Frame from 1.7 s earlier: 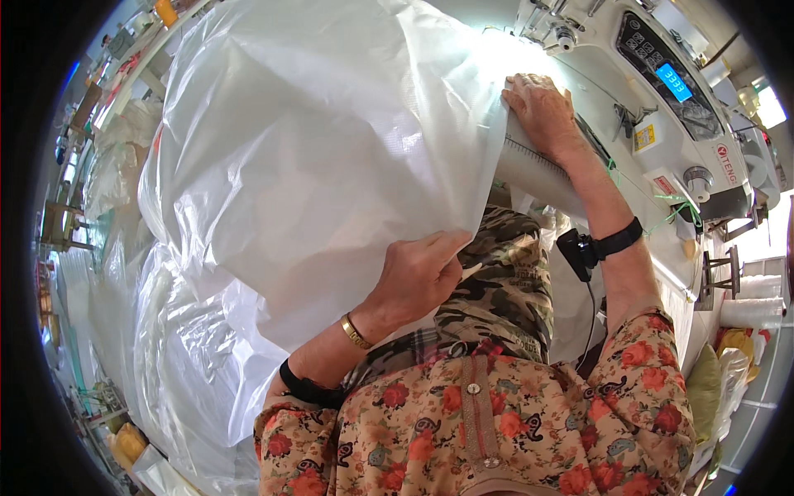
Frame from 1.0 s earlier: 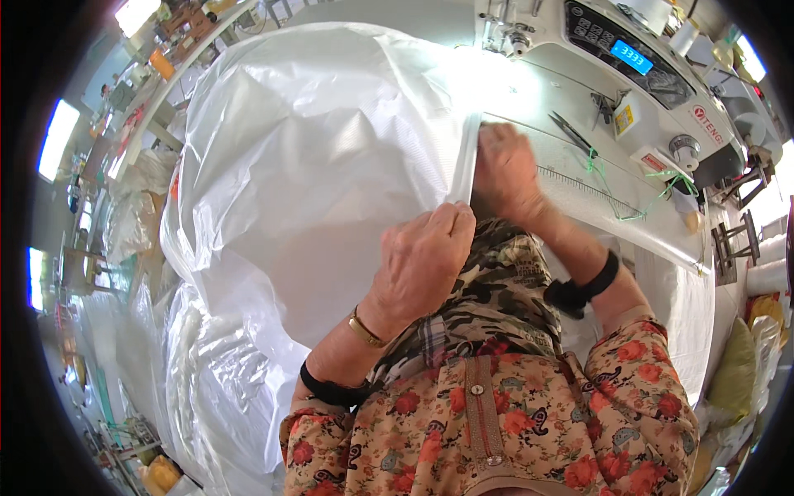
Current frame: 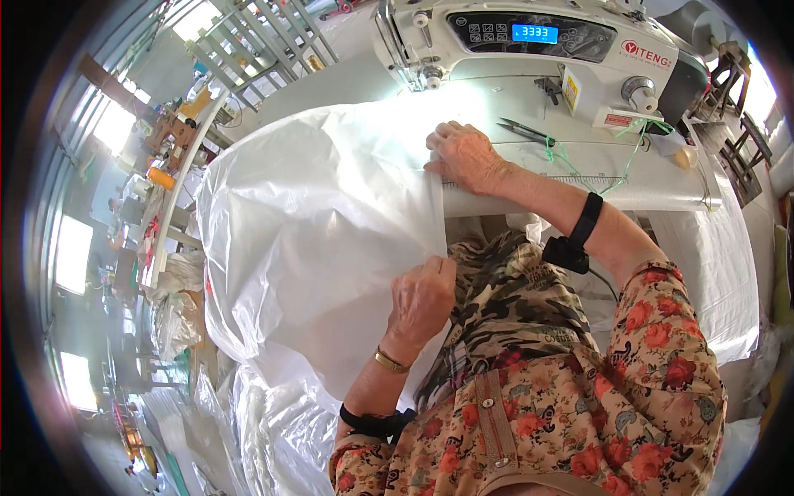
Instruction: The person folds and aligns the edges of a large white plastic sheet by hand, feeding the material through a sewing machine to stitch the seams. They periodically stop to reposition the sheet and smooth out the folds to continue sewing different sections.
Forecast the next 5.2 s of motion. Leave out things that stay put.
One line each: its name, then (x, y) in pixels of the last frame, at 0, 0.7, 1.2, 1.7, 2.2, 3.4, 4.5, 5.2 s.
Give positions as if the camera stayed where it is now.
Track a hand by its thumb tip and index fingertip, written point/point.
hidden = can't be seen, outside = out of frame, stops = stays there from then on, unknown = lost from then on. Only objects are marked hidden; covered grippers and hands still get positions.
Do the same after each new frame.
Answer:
large white plastic sheet: (329, 236) (300, 212) (286, 221) (316, 234) (329, 257) (376, 243) (374, 262) (370, 265)
left hand: (445, 273)/(443, 281) (426, 188)/(428, 188) (428, 151)/(426, 147) (340, 202)/(325, 181) (344, 200)/(329, 183) (338, 205)/(326, 190) (362, 331)/(348, 318) (391, 279)/(370, 275)
right hand: (430, 164)/(437, 149) (438, 168)/(434, 151) (446, 159)/(436, 136) (438, 160)/(434, 152) (410, 331)/(393, 315) (563, 265)/(568, 267) (497, 309)/(502, 323) (492, 336)/(491, 344)

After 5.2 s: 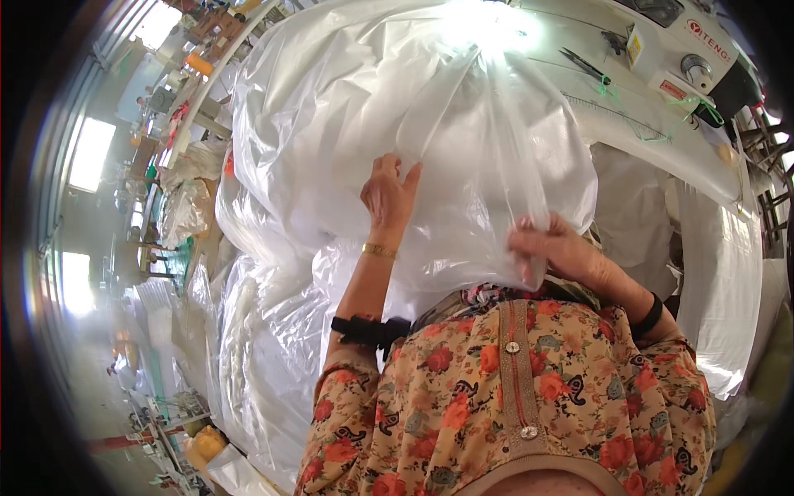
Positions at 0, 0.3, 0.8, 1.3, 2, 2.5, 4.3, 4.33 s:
large white plastic sheet: (403, 143) (406, 138) (401, 142) (407, 140) (399, 157) (390, 177) (381, 189) (380, 190)
left hand: (418, 170)/(398, 162) (404, 167)/(398, 165) (405, 161)/(393, 161) (363, 146)/(359, 148) (410, 210)/(392, 206) (438, 255)/(442, 242) (392, 232)/(384, 225) (387, 231)/(377, 227)
right hand: (512, 238)/(509, 249) (511, 271)/(515, 285) (502, 281)/(499, 292) (493, 269)/(483, 276) (517, 219)/(500, 220) (436, 319)/(425, 308) (420, 345)/(426, 336) (419, 351)/(426, 341)

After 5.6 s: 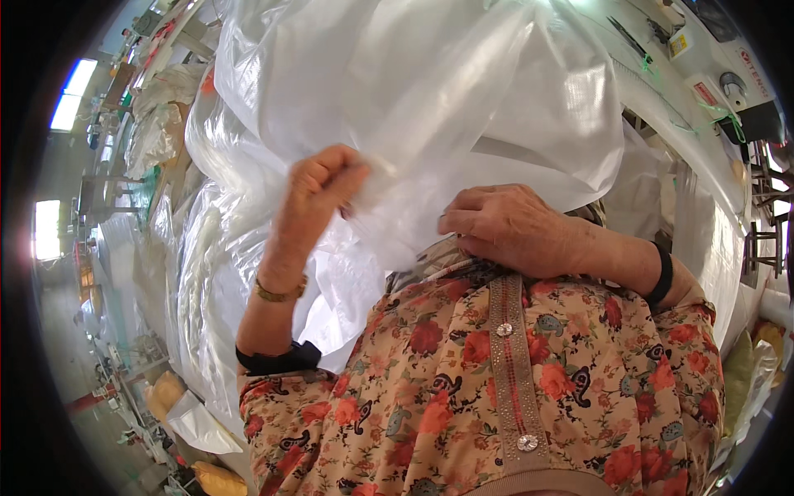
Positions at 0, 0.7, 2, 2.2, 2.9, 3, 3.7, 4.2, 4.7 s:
large white plastic sheet: (409, 99) (409, 101) (380, 83) (392, 59) (401, 7) outside (378, 58) (385, 101) (396, 108)
left hand: (364, 167)/(367, 178) (292, 84)/(291, 95) (426, 178)/(424, 188) (415, 175)/(413, 183) (297, 44)/(298, 49) (415, 13)/(424, 6) (446, 227)/(443, 212) (427, 203)/(424, 206) (437, 206)/(437, 221)
right hand: (467, 245)/(455, 230) (481, 194)/(482, 192) (358, 353)/(351, 344) (353, 351)/(345, 341) (473, 52)/(491, 44) (437, 49)/(450, 28) (409, 201)/(390, 194) (485, 196)/(483, 186) (466, 190)/(454, 186)

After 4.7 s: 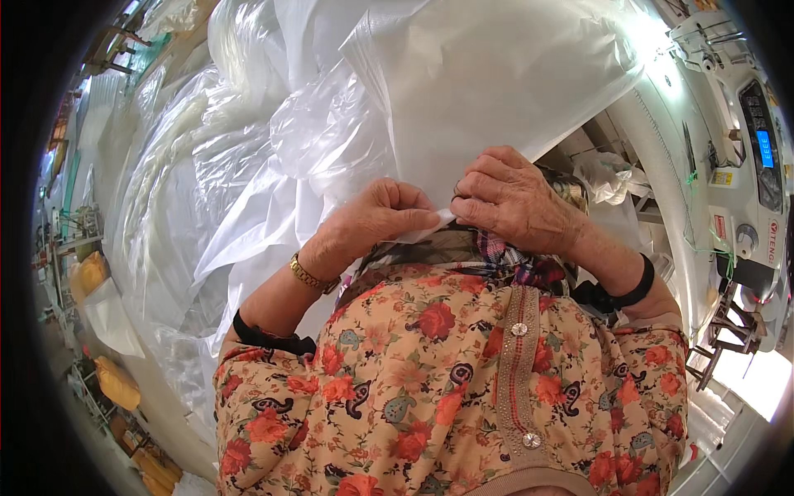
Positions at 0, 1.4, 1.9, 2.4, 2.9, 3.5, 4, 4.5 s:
large white plastic sheet: (447, 93) (475, 24) outside outside outside (495, 8) (500, 3) outside
left hand: (437, 220)/(428, 233) (446, 195)/(459, 182) (427, 191)/(446, 175) (409, 183)/(424, 171) (375, 198)/(392, 184) (441, 260)/(450, 257) (472, 241)/(473, 238) (516, 147)/(510, 148)
right hand: (474, 218)/(465, 208) (510, 163)/(521, 152) (514, 150)/(517, 141) (572, 100)/(577, 96) (600, 85)/(613, 71) (629, 62)/(644, 59) stops

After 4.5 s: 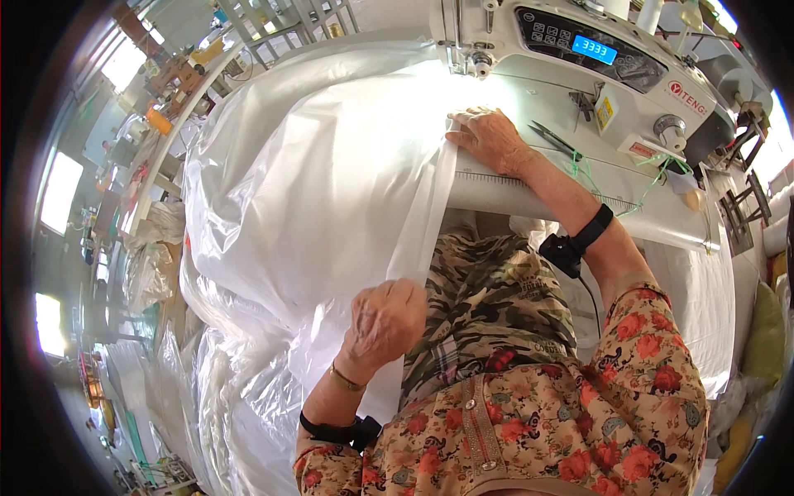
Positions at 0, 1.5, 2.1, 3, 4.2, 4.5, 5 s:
large white plastic sheet: (316, 211) (322, 207) (311, 205) (328, 203) (317, 193) (323, 191) (314, 184)
left hand: (416, 298)/(410, 305) (453, 271)/(445, 273) (422, 264)/(422, 246) (474, 271)/(469, 273) (453, 226)/(451, 218) (455, 225)/(453, 220) (456, 169)/(448, 172)
right hand: (447, 136)/(456, 122) (445, 154)/(456, 133) (457, 124)/(462, 124) (462, 143)/(465, 130) (432, 284)/(441, 288) (469, 144)/(472, 141) (461, 138)/(468, 130)

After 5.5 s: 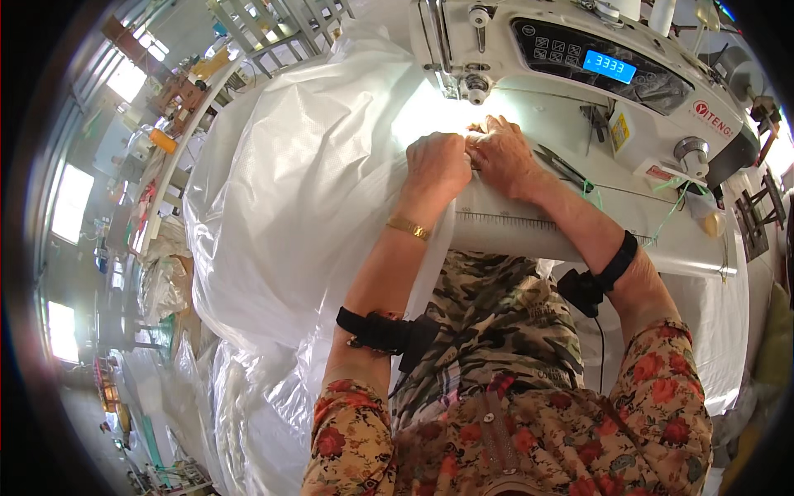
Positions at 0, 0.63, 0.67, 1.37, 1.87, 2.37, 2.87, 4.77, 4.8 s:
large white plastic sheet: (304, 205) (307, 212) (308, 212) (305, 211) (303, 211) (334, 211) (329, 267) (354, 284) (355, 283)
left hand: (459, 154)/(454, 156) (455, 177)/(454, 171) (454, 174)/(453, 165) (444, 150)/(403, 111) (413, 143)/(414, 107) (269, 157)/(275, 149) (307, 336)/(307, 330) (327, 305)/(326, 291) (354, 317)/(354, 310)
right hand: (470, 148)/(470, 144) (472, 152)/(470, 147) (472, 152)/(470, 147) (470, 153)/(472, 147) (476, 157)/(473, 144) (470, 163)/(448, 146) (497, 131)/(491, 129) (526, 350)/(520, 346) (530, 353)/(526, 349)

